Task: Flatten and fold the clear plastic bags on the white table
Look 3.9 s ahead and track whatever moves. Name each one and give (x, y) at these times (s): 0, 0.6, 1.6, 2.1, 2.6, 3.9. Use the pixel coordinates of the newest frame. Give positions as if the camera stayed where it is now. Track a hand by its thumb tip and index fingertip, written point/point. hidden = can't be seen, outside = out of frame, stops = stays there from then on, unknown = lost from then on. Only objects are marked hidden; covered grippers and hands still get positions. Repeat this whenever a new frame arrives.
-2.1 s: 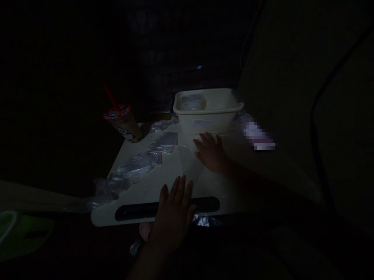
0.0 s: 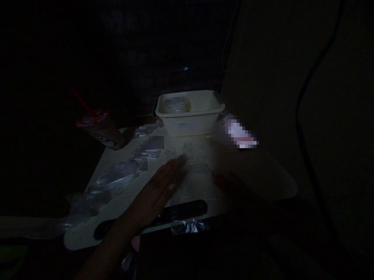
clear plastic bag: (194, 187) (196, 191) (195, 187) (196, 183) (195, 181) (188, 177)
left hand: (174, 186)/(181, 164) (178, 216)/(183, 191) (181, 203)/(187, 199) (179, 191)/(181, 183) (172, 191)/(172, 180) (190, 191)/(181, 169)
right hand: (222, 201)/(210, 185) (225, 218)/(219, 217) (228, 193)/(216, 190) (221, 185)/(216, 177) (220, 181)/(216, 170) (188, 187)/(185, 168)

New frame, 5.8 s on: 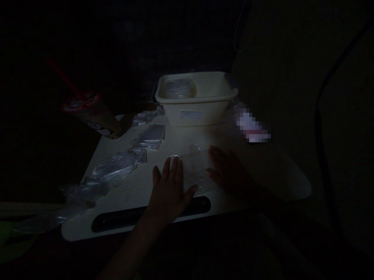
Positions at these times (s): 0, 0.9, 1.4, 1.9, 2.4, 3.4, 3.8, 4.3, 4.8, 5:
clear plastic bag: (196, 171) (195, 170) (195, 171) (196, 170) (200, 168) (197, 165) (196, 162) (196, 161) (195, 155) (195, 150)
right hand: (209, 171)/(208, 154) (209, 172)/(208, 154) (209, 172)/(208, 153) (211, 168)/(209, 149) (216, 162)/(221, 141) (217, 162)/(218, 142) (217, 161)/(219, 141) (217, 160)/(218, 142) (241, 135)/(217, 137) (226, 131)/(205, 148)

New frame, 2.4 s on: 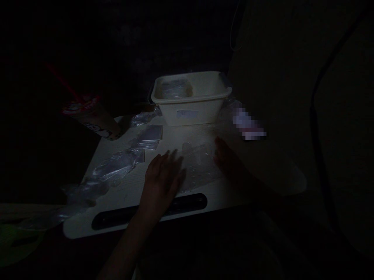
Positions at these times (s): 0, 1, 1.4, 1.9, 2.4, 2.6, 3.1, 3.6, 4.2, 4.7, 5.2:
clear plastic bag: (196, 166) (193, 163) (193, 160) (192, 159) (190, 153) (190, 148) (184, 150) (183, 147) (189, 150) (191, 151) (185, 150)
left hand: (180, 176)/(181, 158) (204, 186)/(209, 184) (201, 181)/(200, 181) (201, 182)/(207, 175) (174, 155)/(177, 154) (167, 145)/(170, 141) (177, 146)/(178, 144) (174, 145)/(176, 143) (168, 150)/(172, 148) (180, 155)/(181, 141) (180, 162)/(181, 145)
right hand: (212, 160)/(217, 139) (213, 160)/(214, 140) (213, 159)/(215, 139) (213, 158)/(214, 140) (235, 132)/(213, 135) (220, 129)/(200, 146) (200, 139)/(197, 141) (201, 140)/(200, 142) (206, 134)/(203, 135) (204, 139)/(197, 132) (178, 165)/(177, 146)

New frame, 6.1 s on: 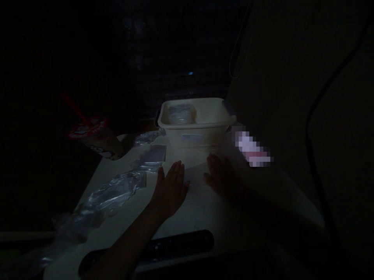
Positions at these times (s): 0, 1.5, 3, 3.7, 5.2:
clear plastic bag: (196, 175) (179, 164) (191, 165) (188, 165) (187, 168)
right hand: (204, 176)/(206, 161) (193, 154)/(190, 159) (203, 151)/(199, 154) (187, 171)/(183, 158) (186, 175)/(185, 160)

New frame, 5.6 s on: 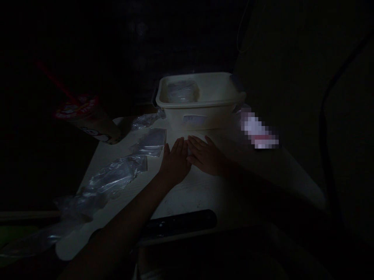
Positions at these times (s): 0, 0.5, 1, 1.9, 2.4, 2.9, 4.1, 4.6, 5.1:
clear plastic bag: (188, 152) (189, 151) (189, 151) (198, 153) (199, 153) (194, 151) (194, 151) (191, 147) (190, 143)

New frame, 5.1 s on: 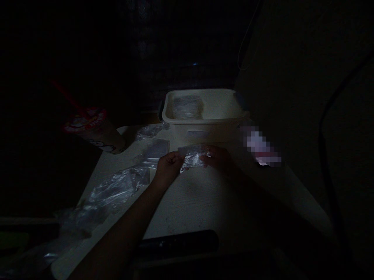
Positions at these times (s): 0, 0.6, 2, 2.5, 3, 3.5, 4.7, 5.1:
right hand: (200, 157)/(198, 153) (199, 157)/(204, 163) (201, 154)/(207, 163) stops

